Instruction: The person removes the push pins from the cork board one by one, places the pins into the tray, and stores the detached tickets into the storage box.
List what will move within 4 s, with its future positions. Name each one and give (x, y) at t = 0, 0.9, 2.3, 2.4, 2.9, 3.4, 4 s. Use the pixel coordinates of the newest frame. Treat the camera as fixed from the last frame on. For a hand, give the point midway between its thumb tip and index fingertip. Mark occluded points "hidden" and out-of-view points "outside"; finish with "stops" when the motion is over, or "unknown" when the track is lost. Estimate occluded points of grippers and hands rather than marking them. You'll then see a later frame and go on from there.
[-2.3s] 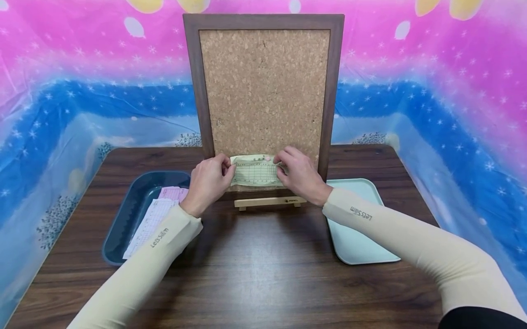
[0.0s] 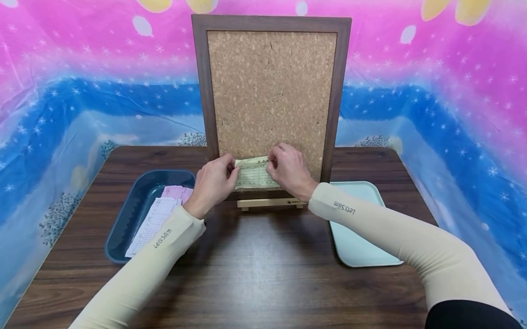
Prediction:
pale green paper ticket: (257, 173) (252, 171) (193, 192) (185, 192) (161, 198) (157, 209) (154, 223)
left hand: (234, 169) (223, 159) (189, 155) (184, 156) (167, 161) (166, 173) (168, 187)
right hand: (267, 163) (273, 165) (285, 169) (288, 170) (297, 172) (309, 175) (331, 186)

